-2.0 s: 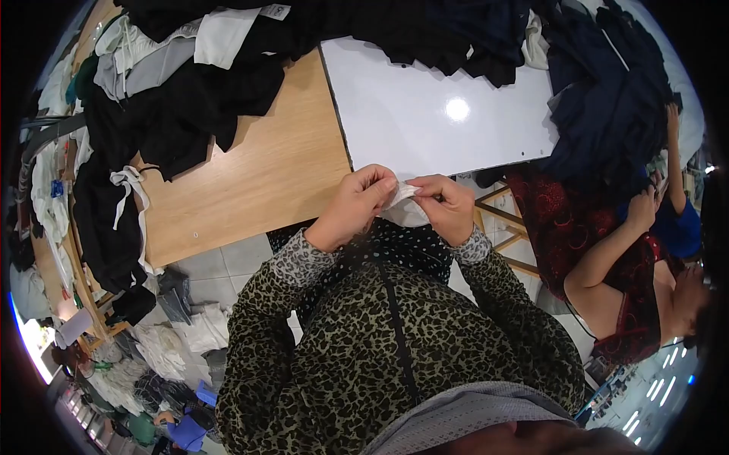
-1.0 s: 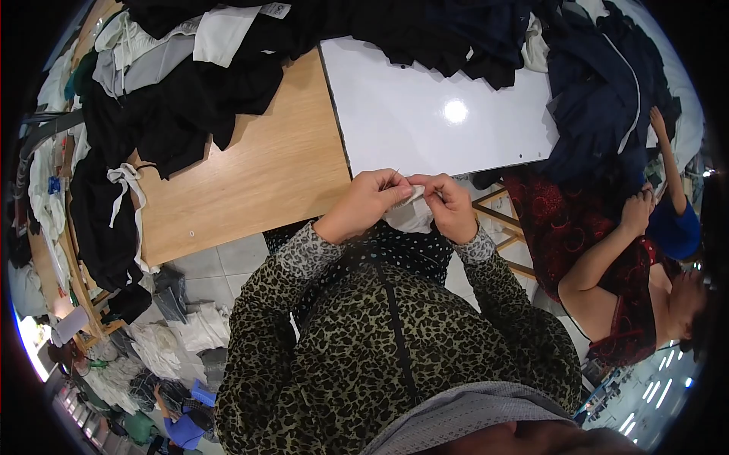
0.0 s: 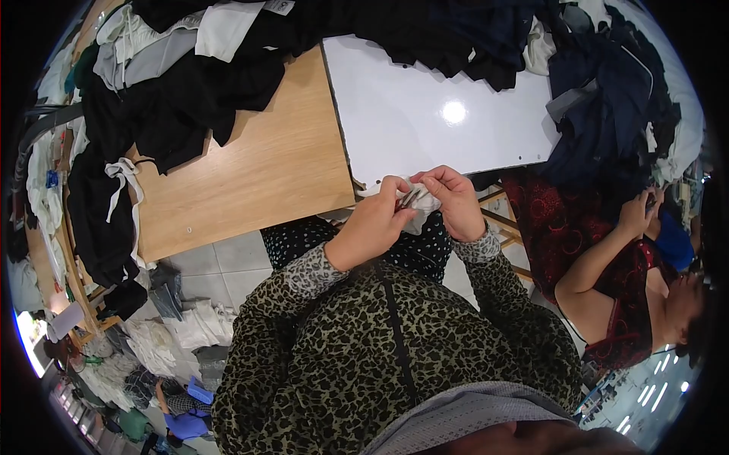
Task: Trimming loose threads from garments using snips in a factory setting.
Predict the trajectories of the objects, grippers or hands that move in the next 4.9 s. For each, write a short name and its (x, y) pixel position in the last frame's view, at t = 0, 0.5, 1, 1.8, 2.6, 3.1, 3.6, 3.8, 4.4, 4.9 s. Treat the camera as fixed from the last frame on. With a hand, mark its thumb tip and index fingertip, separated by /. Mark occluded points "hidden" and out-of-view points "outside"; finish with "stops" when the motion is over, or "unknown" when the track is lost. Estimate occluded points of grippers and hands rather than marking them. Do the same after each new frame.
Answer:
white garment with elastic waistband: (419, 205) (422, 205) (401, 206) (411, 212) (411, 214) (416, 217) (406, 212) (406, 214) (417, 218) (419, 217)
red-handled thread snips: (406, 200) (410, 200) hidden hidden hidden hidden hidden (354, 165) (382, 203) (386, 201)
left hand: (413, 210)/(402, 190) (419, 210)/(407, 191) (383, 194)/(382, 184) (392, 198)/(393, 186) (389, 177)/(387, 179) (393, 201)/(397, 193) (370, 169)/(365, 161) (368, 181)/(362, 159) (387, 215)/(387, 189) (388, 212)/(390, 189)
right hand: (427, 179)/(420, 180) (426, 178)/(420, 180) (412, 200)/(409, 176) (419, 190)/(414, 153) (417, 188)/(413, 152) (416, 186)/(411, 152) (418, 184)/(411, 154) (415, 188)/(406, 164) stops

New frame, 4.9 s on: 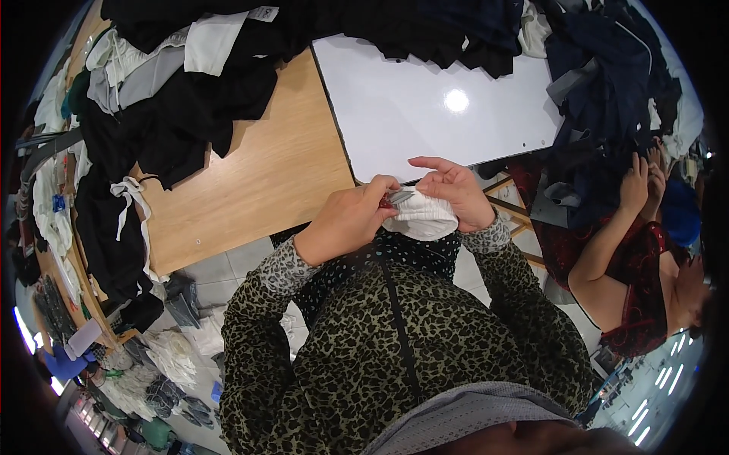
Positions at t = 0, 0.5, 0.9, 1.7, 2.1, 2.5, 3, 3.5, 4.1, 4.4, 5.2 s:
red-handled thread snips: (390, 200) (384, 195) (383, 193) (394, 210) stops
left hand: (393, 212)/(392, 188) (386, 206)/(386, 179) (407, 207)/(406, 171) (400, 202)/(401, 206) (410, 198)/(407, 208) (410, 196)/(408, 209) (410, 195)/(408, 205) (412, 198)/(409, 209) (410, 198)/(408, 209) (411, 197)/(410, 207) (408, 195)/(409, 201)
right hand: (423, 187)/(411, 162) (422, 186)/(411, 161) (423, 189)/(411, 164) (428, 180)/(415, 182) stops

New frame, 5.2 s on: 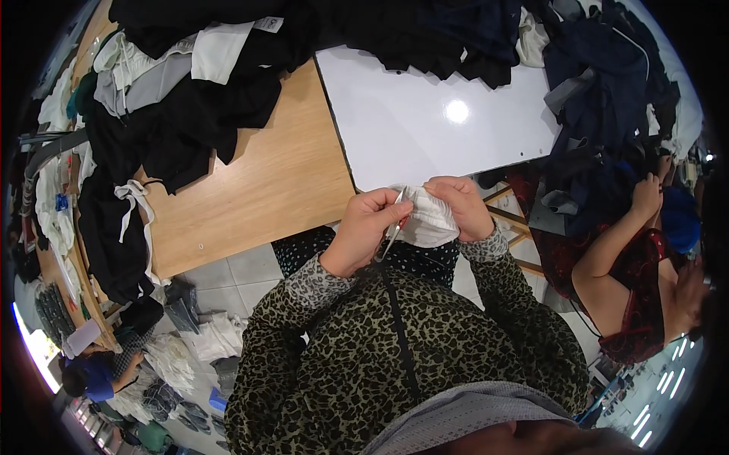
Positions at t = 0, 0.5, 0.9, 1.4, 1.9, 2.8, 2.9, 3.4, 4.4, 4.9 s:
white garment with elastic waistband: (428, 217) (423, 214) (426, 220) (414, 216) (417, 216) (418, 214) (419, 216) (416, 214) (422, 194) (427, 203)
red-handled thread snips: (396, 221) (383, 203) (381, 201) (379, 200) (377, 199) (379, 191) (383, 196) (373, 200) (396, 223) (403, 184)
left hand: (408, 202)/(409, 208) (389, 188)/(394, 192) (399, 195)/(404, 189) (378, 182)/(372, 170) (390, 214)/(385, 179) (391, 207)/(389, 176) (394, 209)/(393, 176) (399, 215)/(393, 203) (414, 216)/(418, 202) (421, 190)/(416, 191)
right hand: (432, 186)/(420, 190) (431, 181)/(420, 189) (423, 183)/(410, 190) (423, 184)/(411, 191) (421, 181)/(407, 190) (418, 181)/(406, 189) (418, 183)/(406, 190) (422, 207)/(417, 197) (440, 194)/(446, 195) (436, 191)/(436, 189)

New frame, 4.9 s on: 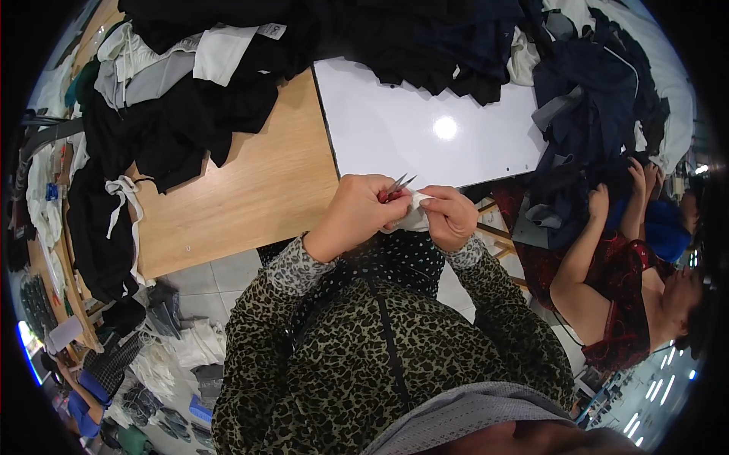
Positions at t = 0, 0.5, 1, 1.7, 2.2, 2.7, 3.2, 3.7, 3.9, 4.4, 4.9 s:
white garment with elastic waistband: (415, 213) (414, 212) (416, 219) (409, 217) (399, 220) (390, 213) (392, 204) (396, 204) stops
red-handled thread snips: (392, 193) (392, 190) (407, 207) (397, 212) (390, 203) (350, 195) (380, 239) (381, 248) (383, 248) (390, 243) hidden
left hand: (409, 200)/(404, 201) (408, 198)/(405, 200) (405, 197)/(408, 192) (392, 208)/(399, 196) (385, 209)/(382, 199) (380, 202)/(378, 203) (377, 223)/(384, 206) (377, 225)/(384, 211) (378, 224)/(386, 212) (383, 219)/(392, 207) (380, 221)/(387, 206)
right hand: (424, 201)/(424, 199) (423, 198)/(422, 197) (425, 194)/(424, 191) (422, 197)/(420, 193) (411, 201)/(406, 196) (410, 201)/(410, 199) (413, 209)/(404, 205) (426, 206)/(420, 209) (422, 202)/(414, 200) (416, 198)/(407, 196) (427, 193)/(418, 194)

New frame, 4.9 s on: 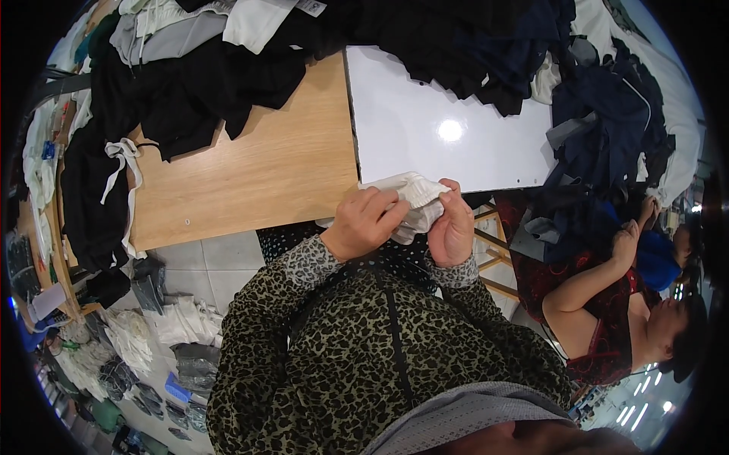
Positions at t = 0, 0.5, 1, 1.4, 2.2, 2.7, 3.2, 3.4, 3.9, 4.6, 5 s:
white garment with elastic waistband: (417, 199) (413, 201) (412, 200) (416, 202) (411, 221) (394, 228) (405, 232) (409, 232) (421, 237) (420, 243) (420, 244)
left hand: (394, 217)/(405, 203) (384, 217)/(395, 208) (383, 216)/(392, 205) (395, 226)/(398, 204) (380, 204)/(378, 209) (370, 210)/(369, 214) (376, 211)/(377, 207) (385, 212)/(385, 206) (409, 217)/(404, 211) (411, 221)/(408, 218) (415, 222)/(410, 220)
right hand: (443, 195)/(435, 195) (449, 197)/(440, 195) (443, 199)/(436, 199) (438, 202)/(434, 198) (478, 170)/(434, 180) (414, 225)/(403, 211) (426, 223)/(413, 216) (428, 211)/(417, 215) (428, 213)/(414, 218) (429, 217)/(414, 220) (430, 220)/(416, 221)

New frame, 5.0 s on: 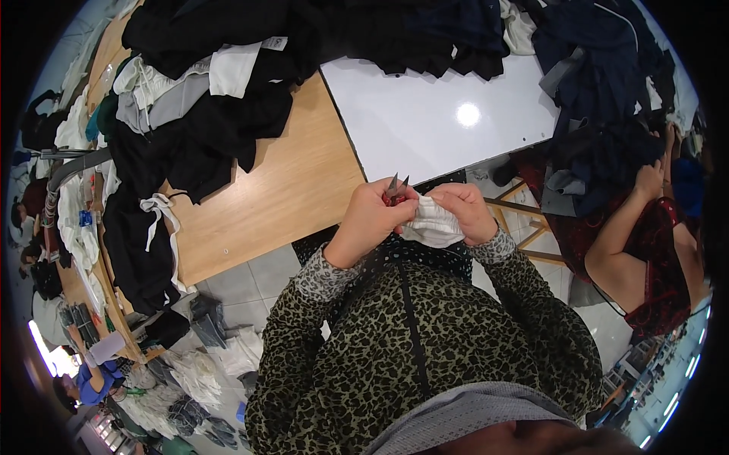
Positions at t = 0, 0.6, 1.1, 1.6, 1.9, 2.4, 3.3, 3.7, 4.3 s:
red-handled thread snips: (393, 197) (391, 203) (391, 202) (390, 200) (388, 197) (385, 192) (406, 235) (409, 231) (412, 227)
left hand: (418, 201)/(415, 200) (416, 206)/(416, 198) (414, 205)/(415, 196) (414, 203)/(415, 197) (414, 206)/(413, 195) (403, 193)/(404, 198) (414, 212)/(418, 224) (414, 210)/(420, 222) (413, 207)/(422, 217)

